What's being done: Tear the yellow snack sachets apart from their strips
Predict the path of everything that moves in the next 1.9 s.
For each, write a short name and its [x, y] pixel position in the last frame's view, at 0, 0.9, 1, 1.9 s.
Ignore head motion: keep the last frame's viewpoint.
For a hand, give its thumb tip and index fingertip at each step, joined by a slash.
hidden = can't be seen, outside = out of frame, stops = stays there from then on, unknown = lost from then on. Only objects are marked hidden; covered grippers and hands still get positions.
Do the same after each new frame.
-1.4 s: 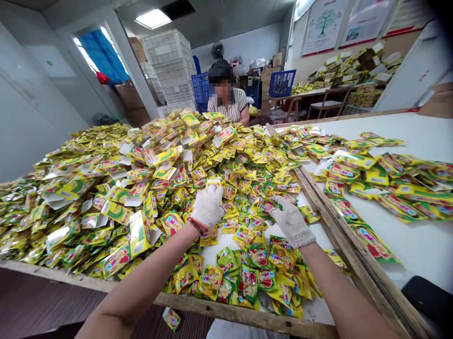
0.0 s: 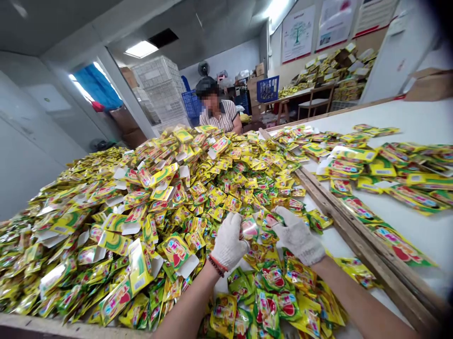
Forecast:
yellow snack sachet strip: [248, 229] [256, 231] [259, 235] [244, 233]
left hand: [243, 240]/[243, 225] [250, 244]/[252, 224] [251, 247]/[255, 226] [252, 234]/[240, 226]
right hand: [269, 219]/[269, 212] [270, 225]/[271, 230] [271, 228]/[269, 233] [261, 236]/[268, 244]

